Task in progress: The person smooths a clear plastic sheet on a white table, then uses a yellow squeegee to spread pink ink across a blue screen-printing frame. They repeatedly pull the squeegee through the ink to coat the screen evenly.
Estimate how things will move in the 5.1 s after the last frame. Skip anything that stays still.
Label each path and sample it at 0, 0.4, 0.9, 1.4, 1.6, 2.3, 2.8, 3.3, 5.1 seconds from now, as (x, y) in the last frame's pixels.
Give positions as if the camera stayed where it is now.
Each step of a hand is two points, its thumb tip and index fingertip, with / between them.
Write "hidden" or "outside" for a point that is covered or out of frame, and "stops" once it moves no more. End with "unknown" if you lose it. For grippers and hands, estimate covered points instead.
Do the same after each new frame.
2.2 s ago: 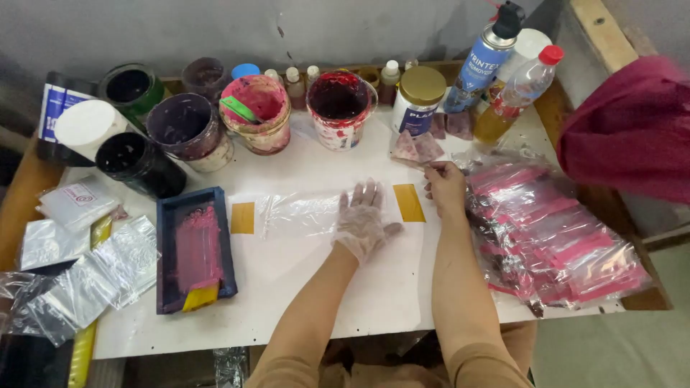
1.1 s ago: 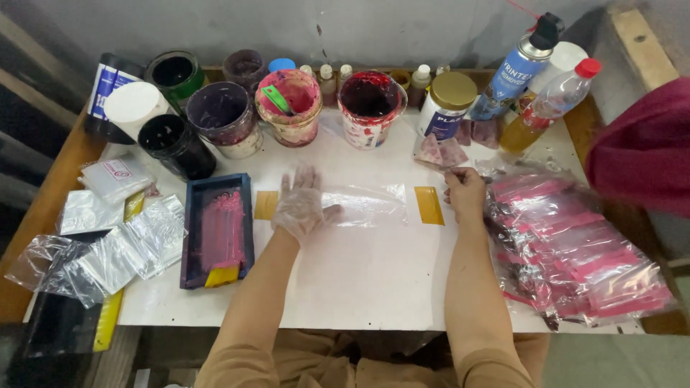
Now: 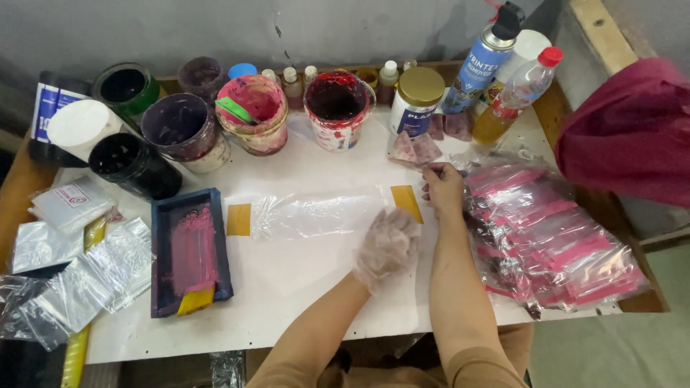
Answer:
clear plastic sheet: (320, 213) (317, 215) (320, 217) (323, 216) (322, 217) (325, 212) (328, 217) (328, 215) (343, 206)
left hand: (413, 247)/(417, 231) (369, 221)/(360, 194) (410, 224)/(395, 184) (428, 218)/(434, 200) (428, 215)/(432, 196) (420, 240)/(425, 224) (427, 247)/(398, 203) (430, 266)/(412, 217) (260, 201)/(271, 187)
right hand: (425, 170)/(429, 168) (426, 170)/(429, 168) (425, 170)/(429, 167) (417, 176)/(423, 171) (392, 188)/(402, 179) (387, 189)/(401, 175) (389, 192)/(405, 179) (392, 192)/(408, 180) (393, 183)/(413, 175)

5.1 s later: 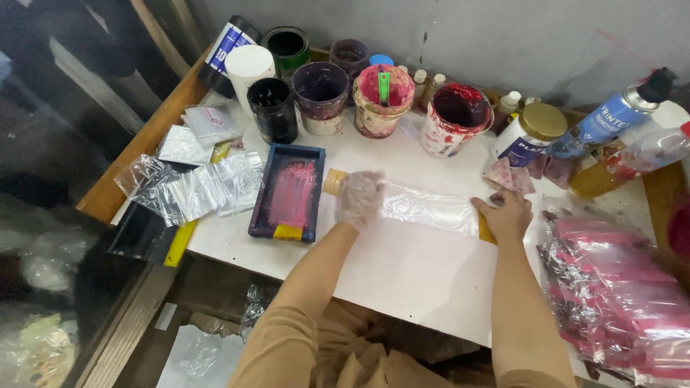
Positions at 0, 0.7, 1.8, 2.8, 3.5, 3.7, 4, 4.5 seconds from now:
left hand: (348, 173)/(363, 164) (341, 169)/(340, 167) (346, 168)/(347, 160) (349, 161)/(348, 166) (370, 174)/(364, 174) (386, 207)/(374, 200) (382, 196)/(369, 179) (397, 215)/(382, 178)
right hand: (472, 201)/(493, 200) (469, 200)/(490, 200) (470, 201)/(488, 201) (334, 229)/(341, 195) (333, 228)/(342, 207) (340, 231)/(353, 219) (338, 230)/(355, 228) (431, 232)/(460, 217)

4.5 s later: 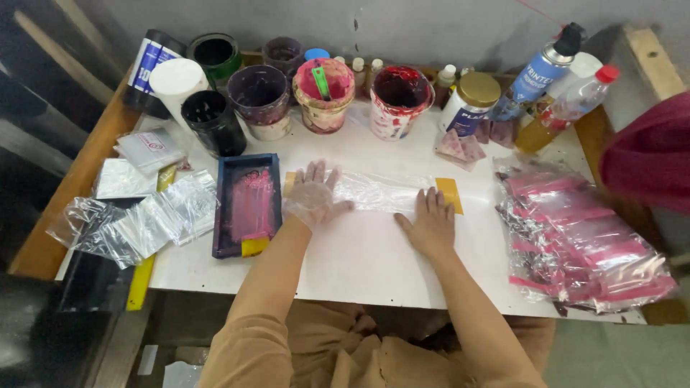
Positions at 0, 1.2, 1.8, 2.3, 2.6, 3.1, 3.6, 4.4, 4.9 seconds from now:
left hand: (358, 204)/(338, 170) (451, 209)/(434, 170) (423, 215)/(436, 196) (417, 232)/(395, 189) (439, 246)/(424, 197) (443, 232)/(423, 183) (449, 212)/(425, 174) (358, 197)/(328, 166) (366, 199)/(338, 166)
right hand: (394, 213)/(419, 193) (470, 204)/(475, 190) (472, 202)/(472, 190) (473, 203)/(468, 194) (471, 203)/(466, 193) (470, 203)/(466, 192) (470, 202)/(466, 193) (473, 202)/(471, 193) (474, 204)/(473, 194)

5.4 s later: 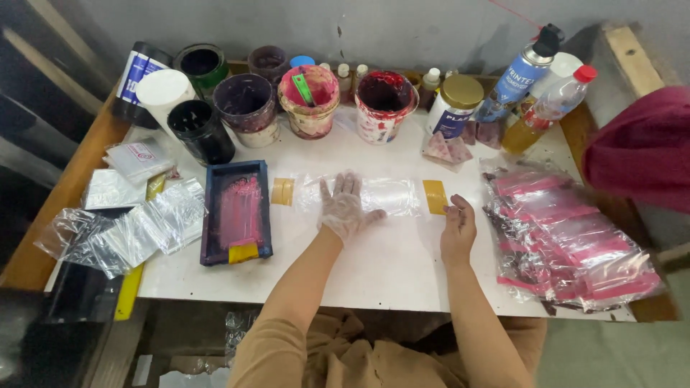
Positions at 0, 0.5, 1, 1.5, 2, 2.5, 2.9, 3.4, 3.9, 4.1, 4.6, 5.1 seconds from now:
left hand: (389, 210)/(358, 176) (426, 214)/(396, 176) (442, 221)/(419, 177) (450, 227)/(433, 186) (435, 218)/(408, 179) (421, 223)/(400, 197) (434, 216)/(401, 180) (448, 222)/(442, 190) (444, 212)/(443, 195) (443, 211)/(443, 197) (445, 206)/(445, 193) (412, 217)/(426, 214)
right hand: (456, 207)/(456, 198) (456, 209)/(454, 199) (460, 207)/(463, 197) (458, 206)/(464, 197) (456, 207)/(463, 198) (455, 206)/(462, 195) (455, 206)/(462, 196) (456, 205)/(462, 195) (417, 175)/(436, 162) (404, 175)/(434, 152) stops

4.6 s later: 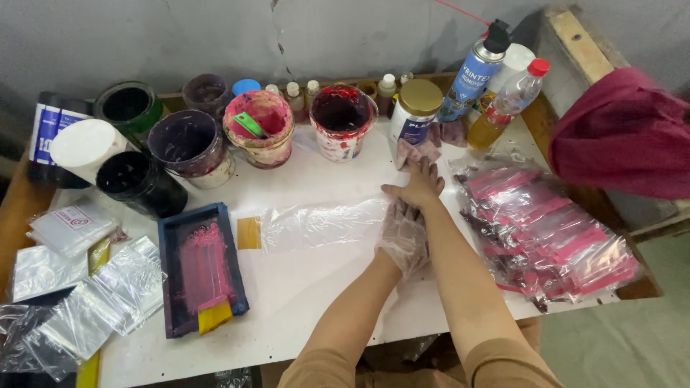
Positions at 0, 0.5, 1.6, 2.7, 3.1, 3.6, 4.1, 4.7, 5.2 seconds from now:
left hand: (430, 221)/(427, 206) (397, 233)/(412, 230) (417, 235)/(392, 192) (418, 240)/(395, 191) (418, 241)/(389, 188) (418, 241)/(386, 187) (418, 240)/(386, 188) (424, 244)/(414, 206) (400, 281)/(425, 256)
right hand: (382, 190)/(409, 158) (384, 192)/(411, 160) (390, 187)/(411, 162) (385, 219)/(404, 167) (389, 203)/(408, 165) (391, 193)/(408, 166) (393, 196)/(409, 165) (395, 194)/(409, 164) (392, 184)/(407, 162)

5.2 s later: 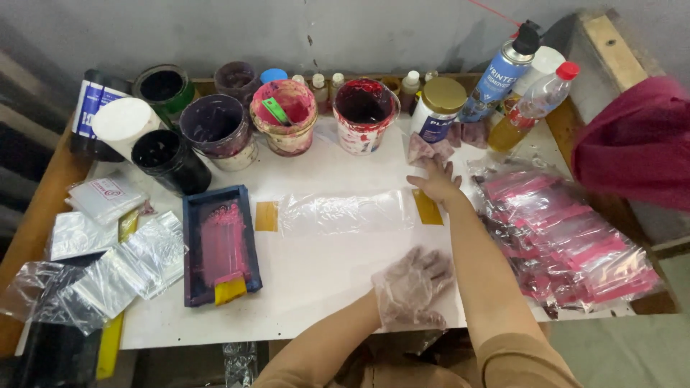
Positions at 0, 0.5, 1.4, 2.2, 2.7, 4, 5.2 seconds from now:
blue screen-printing frame with yellow squeegee: (220, 245) (220, 245) (262, 219) (373, 194) (398, 198) (410, 205) (409, 204)
left hand: (407, 273)/(433, 250) (185, 265)/(179, 254) (240, 244)/(227, 240) (349, 211)/(345, 211) (385, 209)/(374, 208) (386, 220)/(379, 217) (394, 229)/(380, 210)
right hand: (406, 177)/(423, 156) (389, 173)/(404, 156) (394, 206)/(394, 197) (426, 198)/(422, 194) (426, 206)/(425, 204) (441, 209)/(437, 210) (434, 210)/(439, 207)

